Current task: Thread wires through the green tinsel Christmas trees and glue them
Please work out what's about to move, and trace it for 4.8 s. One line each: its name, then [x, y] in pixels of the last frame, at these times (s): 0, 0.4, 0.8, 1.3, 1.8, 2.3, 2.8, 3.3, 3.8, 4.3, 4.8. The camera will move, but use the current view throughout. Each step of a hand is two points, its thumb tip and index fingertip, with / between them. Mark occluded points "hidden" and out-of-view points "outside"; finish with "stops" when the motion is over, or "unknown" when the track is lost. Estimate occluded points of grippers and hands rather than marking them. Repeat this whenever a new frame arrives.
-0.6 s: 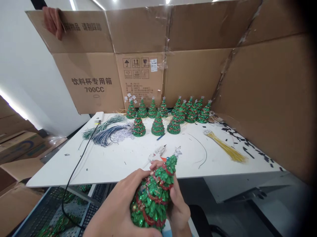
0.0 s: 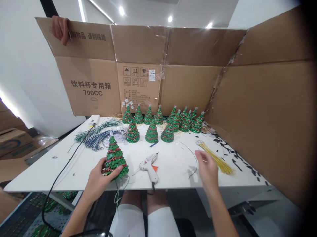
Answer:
green tinsel Christmas tree with red garland: [114, 160] [110, 153] [105, 154] [104, 157] stops
thick bundle of yellow and white wires: [217, 160] [214, 156] [215, 156] [212, 178] [168, 215] [157, 217] [162, 219] [164, 221] [164, 220] [164, 222] [164, 223]
left hand: [121, 165]/[114, 160] [119, 158]/[105, 151] [114, 159]/[99, 152] [109, 161]/[92, 155] [135, 183]/[135, 183] [140, 200]/[147, 182] [147, 203]/[154, 192] [150, 204]/[153, 195] [149, 202]/[151, 199] [150, 208]/[152, 201] [153, 213]/[154, 209]
right hand: [196, 149]/[194, 153] [201, 146]/[205, 147] [208, 146]/[207, 147] [211, 159]/[205, 153] [167, 193]/[156, 196] [154, 201]/[145, 204] [162, 199]/[150, 214] [165, 199]/[155, 228] [164, 199]/[155, 228] [163, 199]/[155, 228] [161, 198]/[153, 230]

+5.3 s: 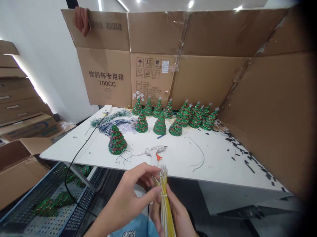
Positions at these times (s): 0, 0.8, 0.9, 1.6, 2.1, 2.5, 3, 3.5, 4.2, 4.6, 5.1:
left hand: [157, 188]/[161, 173] [155, 184]/[160, 174] [155, 184]/[159, 176] [157, 184]/[158, 174] [156, 181]/[158, 175] [158, 180]/[154, 184] [158, 182]/[154, 184] [157, 180]/[154, 183] [157, 180]/[156, 184] [155, 181]/[161, 180] [157, 182]/[157, 185]

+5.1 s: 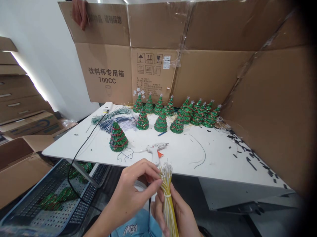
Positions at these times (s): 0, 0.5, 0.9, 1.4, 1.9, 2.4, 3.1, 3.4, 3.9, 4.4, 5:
thick bundle of yellow and white wires: [168, 199] [168, 200] [170, 204] [173, 208] [173, 208] [174, 207] [178, 208] [176, 207] [176, 208] [177, 209] [175, 208]
thin bunch of yellow and white wires: hidden hidden hidden hidden [167, 193] [159, 181] [165, 177] [161, 177] [151, 209] [150, 171] [127, 158]
left hand: [159, 179]/[160, 182] [159, 179]/[163, 178] [160, 187]/[157, 189] [166, 195]/[166, 197] [156, 182]/[154, 185] [136, 163]/[136, 164] [170, 185]/[162, 179] [172, 189]/[169, 186] [168, 198]/[174, 197] [166, 173]/[164, 178] [141, 154]/[139, 155]
right hand: [170, 180]/[161, 202] [170, 180]/[160, 202] [173, 182]/[161, 203] [167, 181]/[167, 195] [166, 180]/[168, 208] [166, 179]/[169, 209] [173, 180]/[171, 215] [172, 182]/[166, 214] [174, 178]/[166, 195] [173, 178]/[165, 214] [170, 179]/[165, 202]

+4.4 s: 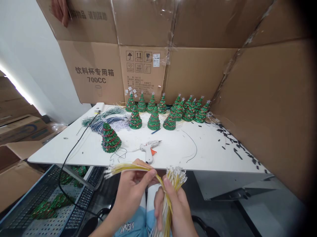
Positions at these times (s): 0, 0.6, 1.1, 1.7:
thick bundle of yellow and white wires: [168, 203] [165, 202] [208, 167] [219, 148]
thin bunch of yellow and white wires: [141, 169] [117, 158] [127, 155] [160, 175]
left hand: [156, 170]/[155, 174] [131, 153]/[130, 154] [136, 157]/[135, 157] [170, 176]/[165, 180]
right hand: [164, 174]/[157, 209] [160, 175]/[157, 197] [194, 144]/[197, 152] [194, 142]/[198, 138]

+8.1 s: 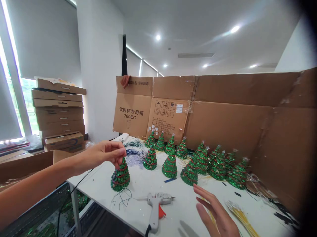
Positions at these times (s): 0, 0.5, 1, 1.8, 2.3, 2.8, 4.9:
left hand: [128, 150]/[123, 158] [127, 181]/[125, 179] [132, 170]/[133, 169] [120, 152]/[137, 160] [125, 157]/[149, 159] [136, 170]/[156, 170] [122, 181]/[116, 185]
right hand: [198, 205]/[193, 190] [158, 182]/[154, 168] [145, 187]/[147, 166] [134, 179]/[135, 182] unknown

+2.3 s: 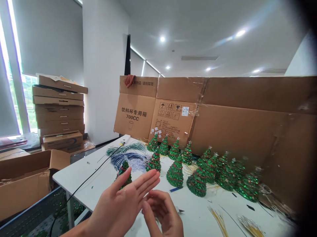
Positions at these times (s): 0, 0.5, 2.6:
left hand: [132, 167]/[159, 170] [145, 183]/[167, 183] [126, 193]/[119, 199]

